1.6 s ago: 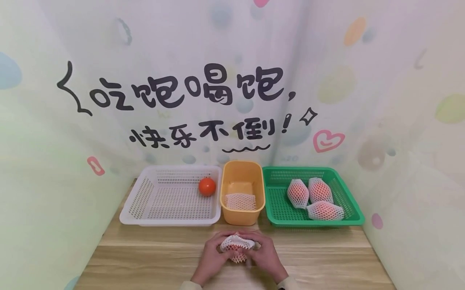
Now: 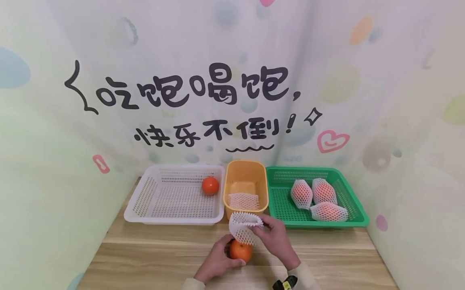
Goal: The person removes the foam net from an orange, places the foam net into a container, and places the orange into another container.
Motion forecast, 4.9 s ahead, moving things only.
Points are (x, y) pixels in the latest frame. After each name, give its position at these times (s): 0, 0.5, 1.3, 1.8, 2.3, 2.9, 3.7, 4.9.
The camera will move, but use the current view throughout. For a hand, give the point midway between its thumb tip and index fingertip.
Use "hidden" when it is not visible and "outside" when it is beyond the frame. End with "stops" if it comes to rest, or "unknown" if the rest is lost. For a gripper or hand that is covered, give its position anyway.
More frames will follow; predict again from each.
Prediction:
orange: (240, 251) (240, 250) (241, 250) (240, 250) (240, 250) (234, 241) (203, 209) (193, 181)
white foam net: (244, 227) (253, 195) (247, 192) (244, 200) stops
left hand: (242, 248) (242, 249) (243, 248) (242, 247) (242, 247) (235, 238) (203, 205) (195, 178)
right hand: (250, 223) (258, 191) (249, 188) (242, 195) (248, 187) (245, 196) (222, 222) (213, 219)

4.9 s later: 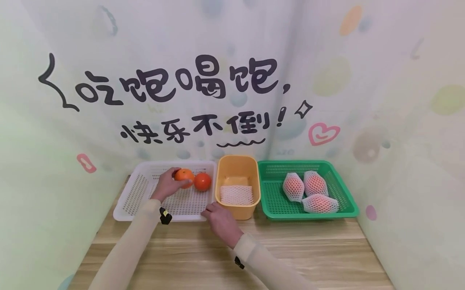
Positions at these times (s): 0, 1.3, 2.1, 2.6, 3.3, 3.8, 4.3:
left hand: (186, 174) (183, 179) (193, 179) (201, 191) (208, 218) stops
right hand: (205, 215) (206, 216) (204, 215) (206, 222) (238, 204) (260, 182) (276, 171)

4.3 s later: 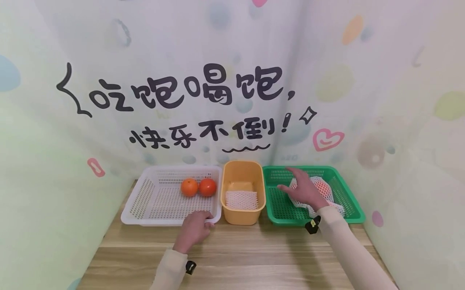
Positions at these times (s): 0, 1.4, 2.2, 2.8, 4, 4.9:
reddish orange: (297, 194) (294, 193) (295, 193) (292, 191) (277, 200) (256, 225)
white foam net: (297, 196) (293, 194) (295, 194) (292, 192) (277, 200) (256, 225)
left hand: (213, 223) (212, 223) (212, 223) (213, 223) (214, 222) (231, 218)
right hand: (281, 176) (290, 188) (293, 187) (290, 185) (277, 195) (257, 221)

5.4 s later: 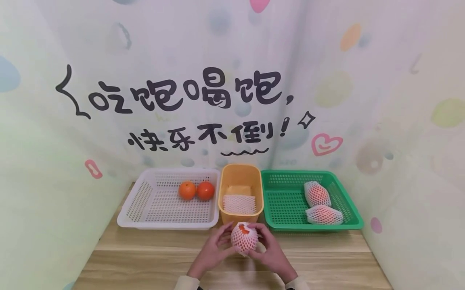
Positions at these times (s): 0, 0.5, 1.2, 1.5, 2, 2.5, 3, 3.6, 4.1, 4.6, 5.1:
reddish orange: (244, 239) (239, 246) (236, 250) stops
white foam net: (244, 239) (239, 245) (236, 248) (235, 248) (235, 248) (235, 249) (235, 249) (236, 245) (238, 242) (248, 219) (248, 181)
left hand: (236, 233) (237, 240) (236, 242) (234, 241) (233, 238) (233, 245) (231, 243) (235, 243) (233, 240) (236, 250) (236, 249)
right hand: (245, 237) (239, 246) (238, 245) (239, 243) (238, 241) (237, 244) (240, 244) (242, 237) (243, 235) (252, 213) (252, 177)

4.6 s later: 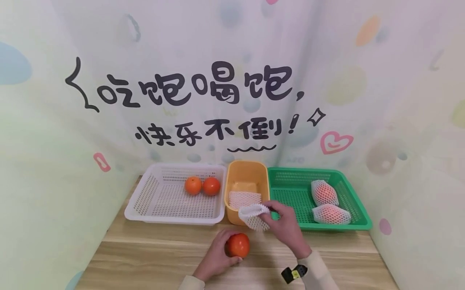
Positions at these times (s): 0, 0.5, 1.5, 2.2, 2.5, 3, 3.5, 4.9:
reddish orange: (238, 246) (239, 246) hidden (238, 245) (237, 245) (234, 236) (212, 216) (181, 176)
white foam net: (254, 217) (256, 178) (247, 176) (246, 183) stops
right hand: (258, 210) (259, 174) (247, 171) (251, 172) (252, 178) (247, 188) (233, 206) (211, 220)

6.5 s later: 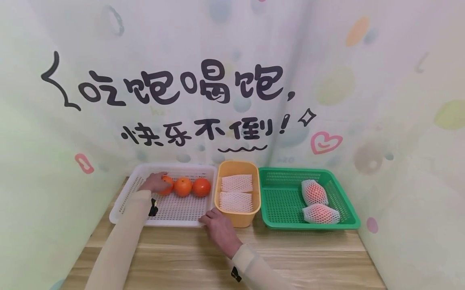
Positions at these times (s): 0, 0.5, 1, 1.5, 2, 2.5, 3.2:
left hand: (169, 179) (173, 175) (185, 176) (199, 188) (209, 203) (213, 219) (209, 223)
right hand: (200, 223) (200, 223) (200, 222) (200, 225) (213, 220) (252, 200) (292, 187)

